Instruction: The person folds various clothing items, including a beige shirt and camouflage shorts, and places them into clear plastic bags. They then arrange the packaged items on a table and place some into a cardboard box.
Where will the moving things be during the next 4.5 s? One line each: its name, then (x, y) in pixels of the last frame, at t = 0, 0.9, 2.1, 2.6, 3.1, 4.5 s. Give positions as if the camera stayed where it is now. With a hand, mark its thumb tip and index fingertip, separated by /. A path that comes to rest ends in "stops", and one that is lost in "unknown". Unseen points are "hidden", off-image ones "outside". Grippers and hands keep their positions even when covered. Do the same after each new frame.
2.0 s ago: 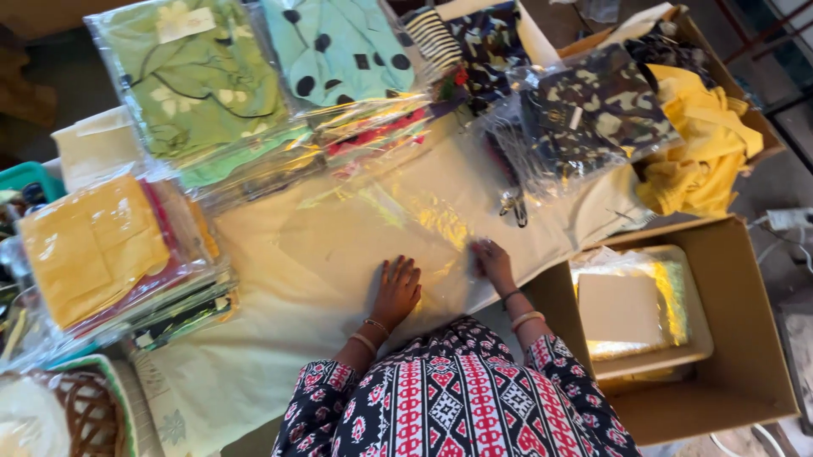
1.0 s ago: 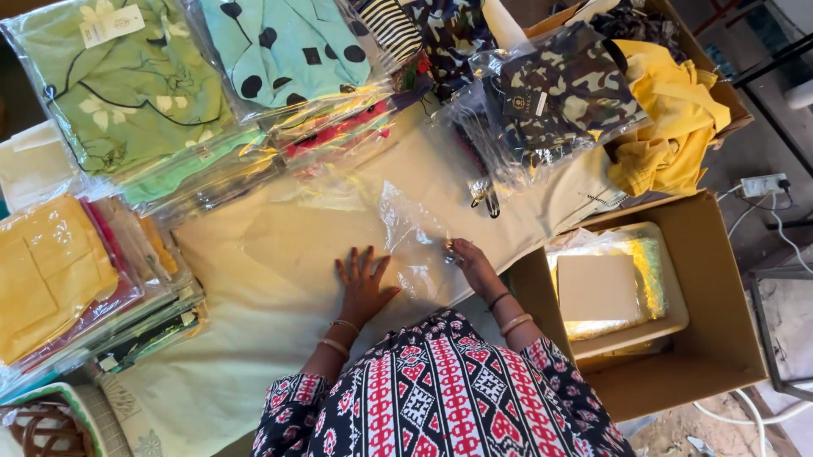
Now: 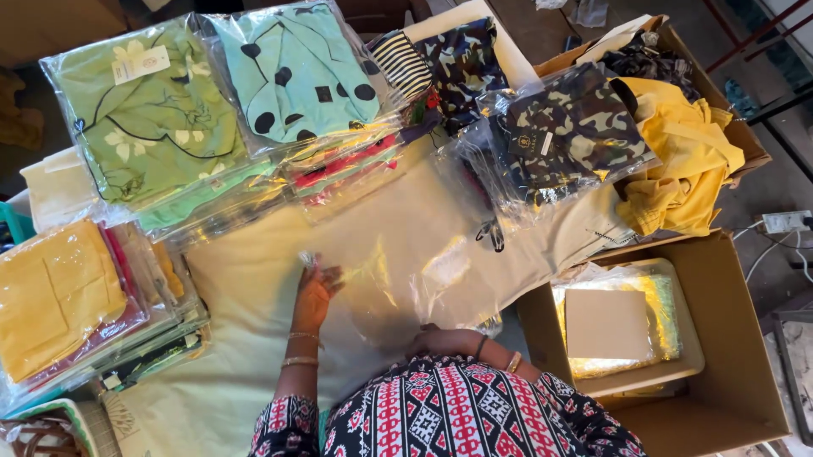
clear plastic bag: (394, 273) (379, 262) (371, 265) stops
folded camouflage shorts: (460, 67) (460, 67) (465, 96) (499, 56) outside (390, 264)
left hand: (312, 268)/(321, 254) (392, 276)/(381, 247) (399, 287)/(386, 256) (398, 288)/(386, 257) (395, 282)/(382, 252) (388, 326)/(390, 318)
right hand: (420, 367)/(418, 368) (419, 272)/(413, 260) (472, 54)/(487, 46) (506, 26)/(519, 22) outside (427, 267)/(420, 232)

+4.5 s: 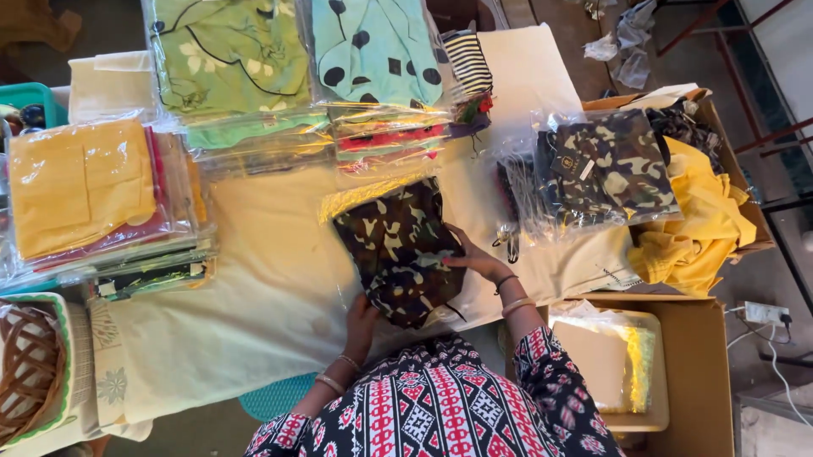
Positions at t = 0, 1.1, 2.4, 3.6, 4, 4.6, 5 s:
folded camouflage shorts: (400, 251) (433, 261) (533, 335) (469, 305) (436, 317) (430, 329) (453, 296)
left hand: (383, 311)/(385, 304) (429, 311)/(435, 286) (407, 297)/(410, 288) (414, 289)/(428, 271) (408, 256)/(404, 255) (404, 252)/(400, 255) (423, 278)/(423, 273)
right hand: (443, 261)/(443, 227) (438, 268)/(446, 264) (538, 341)/(550, 308) (488, 352)/(488, 317) (452, 356)/(441, 328) (453, 364)/(438, 341) (471, 335)/(465, 302)

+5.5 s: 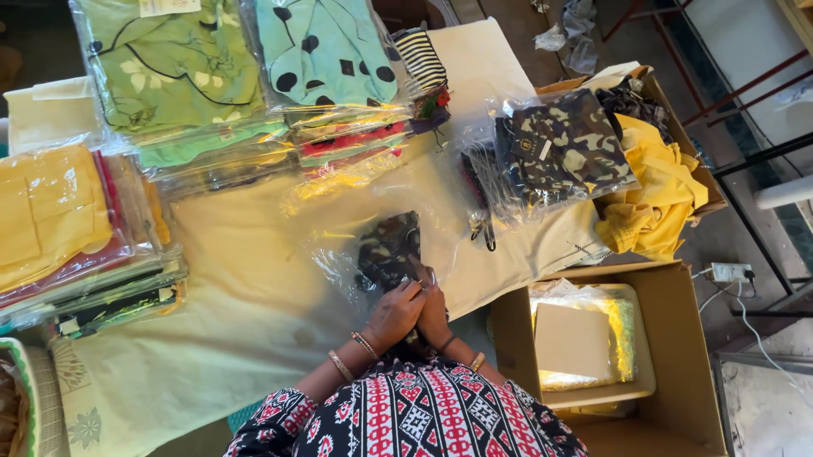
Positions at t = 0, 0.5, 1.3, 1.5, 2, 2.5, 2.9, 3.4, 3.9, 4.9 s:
clear plastic bag: (371, 235) (368, 240) (367, 238) (368, 237) (379, 243) (394, 252) (394, 250) (386, 244) (388, 248) (381, 237)
folded camouflage shorts: (394, 269) (393, 270) (389, 258) (390, 259) (398, 270) (405, 287) (407, 287) (401, 274) (404, 277) (388, 241)
left hand: (420, 304)/(430, 288) (403, 318)/(417, 297) (407, 318)/(418, 300) (390, 324)/(396, 298) (381, 332)/(381, 324) (402, 344)/(411, 325) (404, 343)/(413, 325) (401, 344)/(415, 318) (405, 346)/(418, 327) (403, 339)/(416, 320)
right hand: (406, 289)/(409, 258) (434, 300)/(430, 279) (382, 272)/(373, 246) (413, 315)/(415, 309) (466, 284)/(473, 291) (449, 347)/(459, 336) (447, 337)/(453, 323) (446, 321)/(452, 283) (412, 329)/(411, 296) (402, 323)/(391, 293)

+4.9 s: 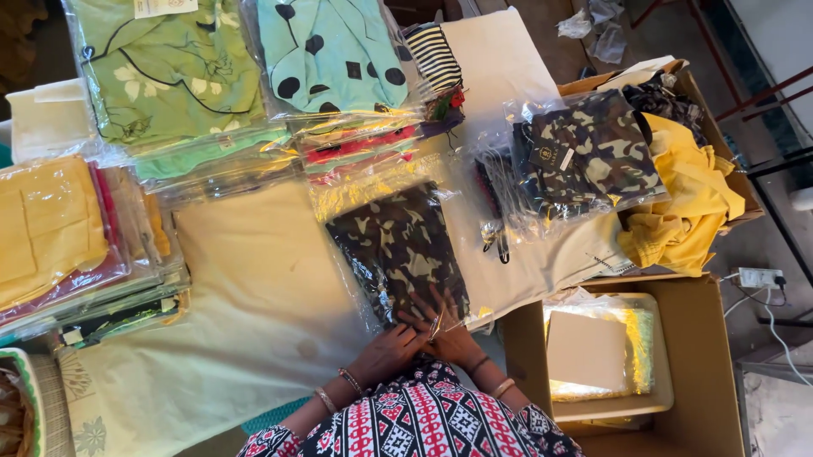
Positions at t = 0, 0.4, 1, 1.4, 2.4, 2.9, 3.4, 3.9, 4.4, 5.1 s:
left hand: (412, 353)/(426, 333) (417, 361)/(432, 341) (424, 374)/(443, 361) (422, 361)/(438, 343) (414, 371)/(431, 348) (409, 372)/(422, 353) (403, 369)/(416, 357) (403, 374)/(406, 364) (423, 288)/(416, 256) (398, 346)/(391, 311)
right hand: (412, 336)/(401, 305) (391, 304)/(385, 271) (415, 291)/(405, 264) (428, 328)/(420, 301) (454, 345)/(463, 316) (471, 354)/(474, 348) (452, 297)/(442, 307) (476, 338)/(473, 328) (472, 275)/(493, 257) (468, 284)/(491, 261)

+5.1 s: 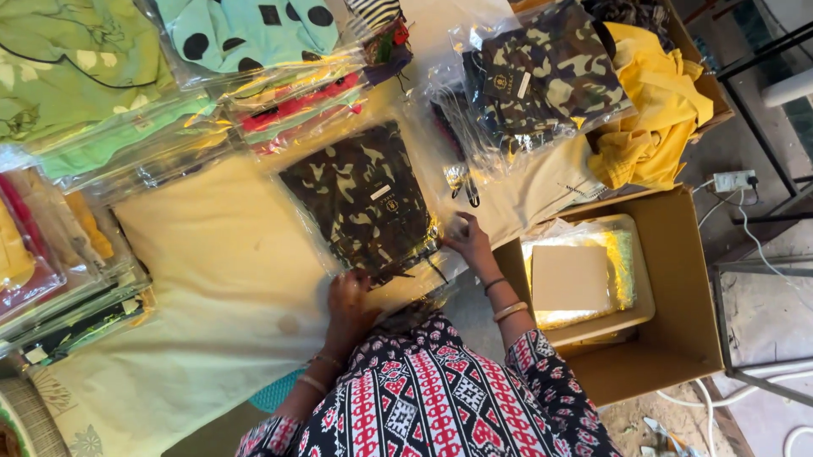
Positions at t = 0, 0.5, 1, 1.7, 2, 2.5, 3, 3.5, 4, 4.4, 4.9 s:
folded camouflage shorts: (363, 201) (367, 206) (365, 204) (365, 215) (361, 217) (356, 216) (359, 217) (367, 212) stops
bagged green camouflage garment: (545, 76) (545, 76) (545, 76) (545, 76) (545, 76) (545, 76) (545, 76) (545, 76) (545, 76) (550, 113) (501, 172)
left hand: (380, 310)/(365, 278) (360, 306)/(362, 303) (314, 284)/(314, 274) (382, 250)/(369, 212) (376, 238)/(355, 206) (376, 235)/(354, 203) (362, 208)/(355, 173) (367, 205)/(359, 166) (478, 73)/(467, 30) (491, 99)/(477, 88) (439, 198)/(443, 172)
right hand: (443, 238)/(464, 210) (462, 248)/(460, 245) (460, 238)/(456, 236) (394, 232)/(398, 198) (403, 209)/(401, 183) (365, 190)/(374, 151) (369, 198)/(371, 179) (405, 225)/(408, 202) (568, 152)/(576, 151) (571, 162)/(569, 161) (511, 218)/(536, 203)

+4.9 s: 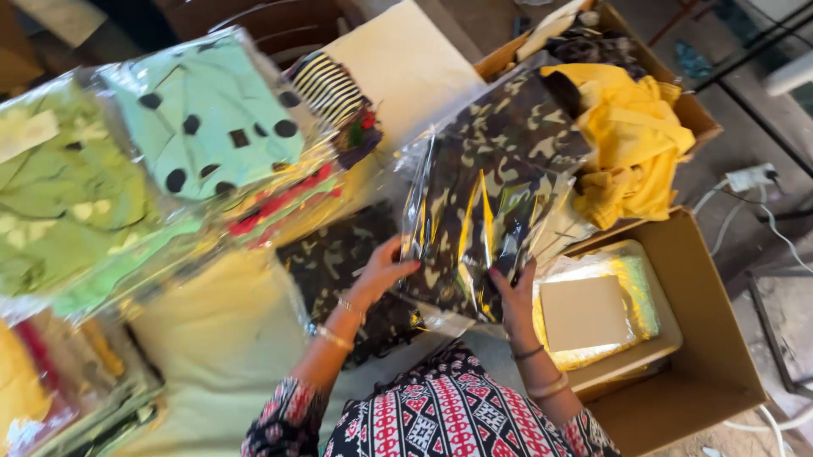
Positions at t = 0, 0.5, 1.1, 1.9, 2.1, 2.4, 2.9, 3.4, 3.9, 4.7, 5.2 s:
bagged green camouflage garment: (473, 231) (348, 284) (352, 290) (373, 281) (373, 281) (373, 281) hidden hidden hidden hidden hidden
bagged green camouflage garment: (521, 127) (521, 127) (521, 127) (534, 161) (534, 169) (506, 195) (359, 279) (344, 283) (349, 279) (344, 285) (351, 282)
left hand: (418, 265)/(419, 239) (336, 344)/(319, 329) (382, 321)/(359, 286) (467, 156)/(451, 136) (469, 184)/(448, 157) (437, 234)/(428, 229) (341, 339)/(334, 331) (336, 359)/(315, 332) (347, 374)/(350, 353) (383, 347)/(389, 324) (390, 329)/(394, 300)
right hand: (491, 273)/(516, 253) (387, 293)/(407, 251) (432, 278)/(438, 259) (542, 224)/(545, 221) (537, 239)/(539, 230) (511, 276)/(531, 240) (423, 314)/(422, 259) (436, 315)/(440, 274) (445, 326)/(437, 317) (418, 300)/(428, 299) (427, 296)/(440, 284)

